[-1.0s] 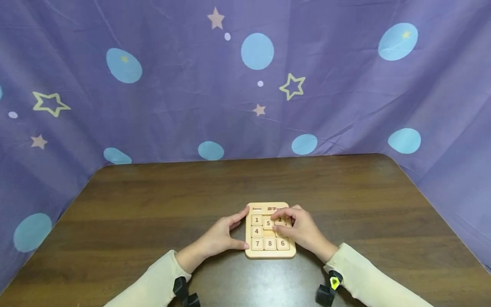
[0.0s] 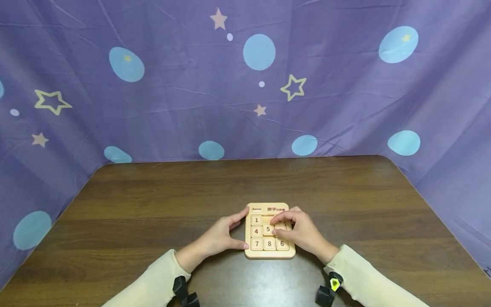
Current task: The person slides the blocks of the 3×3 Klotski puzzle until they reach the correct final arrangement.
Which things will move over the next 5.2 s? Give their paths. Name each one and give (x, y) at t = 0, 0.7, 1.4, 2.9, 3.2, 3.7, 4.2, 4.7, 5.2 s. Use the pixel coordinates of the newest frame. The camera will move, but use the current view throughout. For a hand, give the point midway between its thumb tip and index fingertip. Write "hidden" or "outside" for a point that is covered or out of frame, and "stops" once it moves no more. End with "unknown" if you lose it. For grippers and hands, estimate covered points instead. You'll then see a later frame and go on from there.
wooden tile number 2: (280, 221) (280, 221) (280, 221) (279, 220) (277, 220) (274, 220) (270, 221) stops
right hand: (266, 228) (267, 230) (277, 221) (280, 220) (279, 220) (276, 220) (271, 221) stops

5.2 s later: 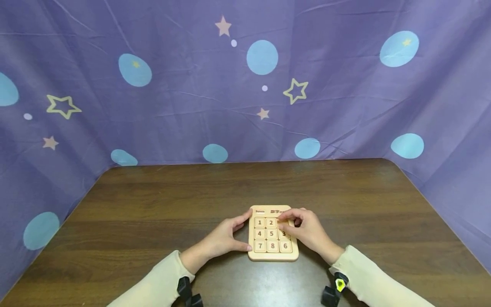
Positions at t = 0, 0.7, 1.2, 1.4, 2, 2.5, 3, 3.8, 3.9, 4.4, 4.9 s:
wooden tile number 3: (284, 234) (284, 234) (284, 234) (283, 233) (284, 232) (284, 230) (283, 228) (283, 224) stops
right hand: (273, 224) (281, 230) (282, 233) (281, 232) (280, 230) (279, 228) (280, 227) (280, 223) stops

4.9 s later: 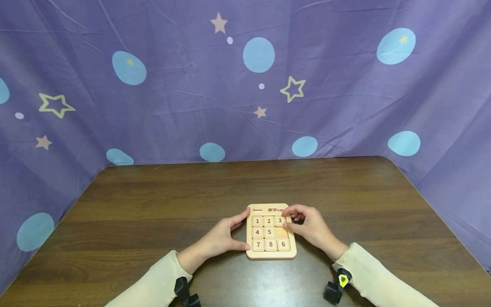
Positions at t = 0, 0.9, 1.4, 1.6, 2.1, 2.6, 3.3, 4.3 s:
wooden tile number 6: (283, 244) (283, 244) (283, 244) (283, 244) (283, 244) (283, 243) (282, 237) (281, 231)
right hand: (277, 220) (277, 229) (279, 240) (280, 242) (281, 244) (280, 242) (278, 236) (278, 231)

